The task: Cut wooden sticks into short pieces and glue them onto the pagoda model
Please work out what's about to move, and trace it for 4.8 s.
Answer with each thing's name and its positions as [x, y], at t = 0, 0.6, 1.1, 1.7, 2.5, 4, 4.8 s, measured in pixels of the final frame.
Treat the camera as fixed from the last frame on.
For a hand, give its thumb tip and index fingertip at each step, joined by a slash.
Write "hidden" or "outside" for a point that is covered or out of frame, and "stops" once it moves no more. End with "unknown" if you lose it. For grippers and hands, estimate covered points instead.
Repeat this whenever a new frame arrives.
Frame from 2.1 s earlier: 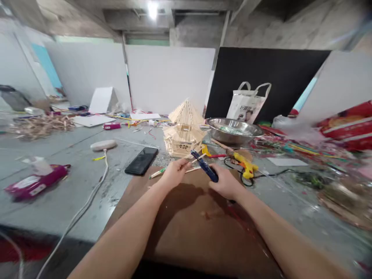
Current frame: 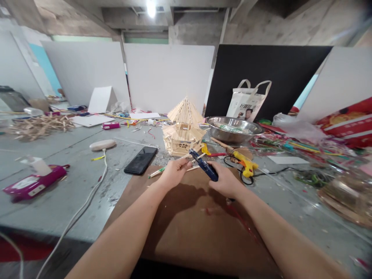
blue pipe cutter: [204, 165] [204, 165] [204, 165] [207, 182] stops
long wooden stick: [193, 159] [193, 159] [195, 162] [193, 168] [194, 174] [192, 174] [191, 169]
short wooden stick piece: hidden hidden hidden hidden hidden [203, 171] [212, 165]
left hand: [190, 164]/[188, 172] [190, 164]/[190, 170] [193, 165]/[196, 169] [194, 168]/[190, 175] [198, 173]/[190, 178] [196, 175]/[194, 176] [189, 171]/[190, 175]
right hand: [212, 181]/[204, 165] [211, 180]/[205, 169] [212, 181]/[204, 160] [207, 171]/[206, 159] [203, 174]/[203, 174] [210, 170]/[207, 170] [215, 165]/[213, 166]

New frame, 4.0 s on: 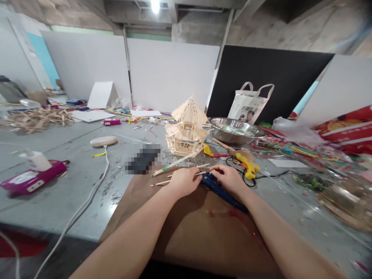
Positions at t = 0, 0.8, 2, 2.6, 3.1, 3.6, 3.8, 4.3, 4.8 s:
short wooden stick piece: [206, 172] [216, 166] [208, 168] stops
left hand: [200, 176]/[197, 177] [193, 171]/[193, 175] [200, 173]/[198, 174] stops
right hand: [214, 171]/[210, 171] [218, 166]/[216, 167] [209, 171]/[208, 163] [208, 171]/[207, 168] [208, 171]/[208, 168] [209, 170]/[212, 162] stops

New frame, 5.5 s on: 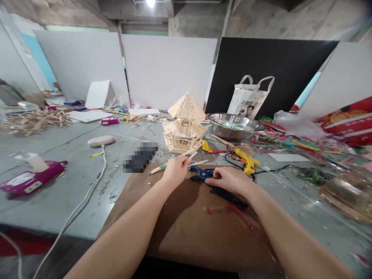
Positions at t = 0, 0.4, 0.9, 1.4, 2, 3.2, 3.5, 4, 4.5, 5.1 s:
blue pipe cutter: [206, 175] [208, 173] [230, 147] [220, 153] [211, 158] [205, 165] stops
long wooden stick: [189, 157] [186, 153] [187, 154] [188, 155] [190, 155] [195, 161] stops
left hand: [190, 160]/[189, 167] [186, 155]/[186, 162] [187, 155]/[188, 162] [189, 157]/[190, 163] [191, 156]/[192, 161] [195, 162]/[193, 172] [195, 162]/[194, 171] [195, 162]/[195, 166] [197, 162]/[199, 168] [197, 163]/[200, 168]
right hand: [208, 180]/[217, 180] [218, 183]/[217, 180] [225, 162]/[225, 160] unknown

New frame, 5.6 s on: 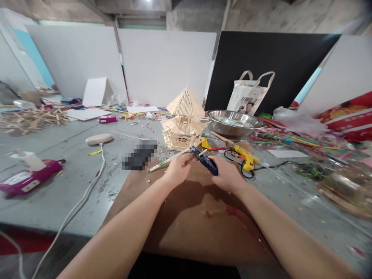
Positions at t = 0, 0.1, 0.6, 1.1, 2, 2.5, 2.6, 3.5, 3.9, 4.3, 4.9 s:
blue pipe cutter: [205, 160] [206, 161] [206, 163] [205, 165] [208, 163] [212, 158] stops
long wooden stick: [195, 157] [196, 157] [197, 159] [196, 161] [199, 163] [196, 160] [199, 165] [199, 169] [200, 167] [201, 167] [204, 168]
left hand: [197, 159]/[200, 162] [197, 160]/[200, 164] [199, 162]/[200, 167] [197, 163]/[198, 169] [200, 165]/[198, 171] [197, 162]/[196, 168] [197, 166]/[195, 172] [201, 171]/[195, 178] [201, 169]/[196, 174] [203, 169]/[198, 172] [205, 168]/[200, 172]
right hand: [215, 175]/[206, 160] [216, 175]/[206, 160] [217, 177]/[205, 159] [216, 178]/[205, 165] [215, 174]/[204, 153] [210, 166]/[216, 150] [210, 166]/[217, 152] [205, 167]/[208, 176] [204, 164]/[209, 173] [205, 164]/[213, 172] [208, 162]/[216, 171]

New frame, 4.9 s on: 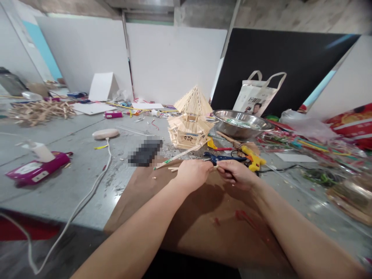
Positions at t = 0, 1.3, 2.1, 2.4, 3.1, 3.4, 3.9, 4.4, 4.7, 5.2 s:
long wooden stick: [212, 167] [196, 157] [199, 160] [199, 161] [199, 164] [201, 167] stops
short wooden stick piece: hidden [231, 184] [205, 175] stops
short wooden stick piece: [217, 167] hidden [204, 175] [204, 175] [207, 171] [207, 167] stops
left hand: [213, 168]/[207, 172] [196, 160]/[194, 165] [196, 161]/[197, 163] [197, 163]/[198, 163] [198, 166]/[198, 167] [200, 168]/[200, 170] [201, 168]/[204, 165] [203, 168]/[205, 169] [203, 168]/[202, 173] [203, 167]/[199, 176]
right hand: [216, 162]/[224, 172] [232, 185]/[236, 188] [210, 172]/[212, 173] [206, 177]/[207, 176] [209, 171]/[208, 172] [210, 170]/[208, 158] [211, 169]/[211, 153] [210, 166]/[214, 150] stops

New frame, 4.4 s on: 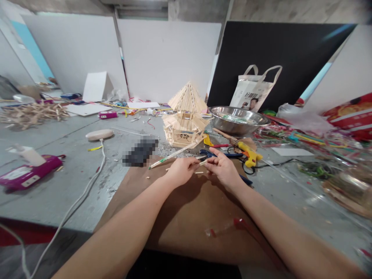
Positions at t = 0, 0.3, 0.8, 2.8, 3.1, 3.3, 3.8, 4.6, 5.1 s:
blue pipe cutter: [217, 156] [217, 156] [217, 156] [221, 150] [228, 144] [235, 139] [235, 143] [211, 152] [206, 158]
long wooden stick: [198, 164] [197, 165] [198, 165] [195, 158] [195, 156] [192, 153] [191, 152] [192, 149] [194, 152]
left hand: [198, 165]/[200, 167] [198, 166]/[198, 171] [198, 165]/[195, 174] [194, 160]/[190, 170] [194, 158]/[192, 167] [194, 156]/[194, 161] [191, 154]/[192, 160] [193, 151]/[193, 158] [195, 155]/[196, 160]
right hand: [204, 164]/[209, 147] [205, 163]/[209, 149] [205, 163]/[209, 150] [224, 156]/[230, 157] unknown

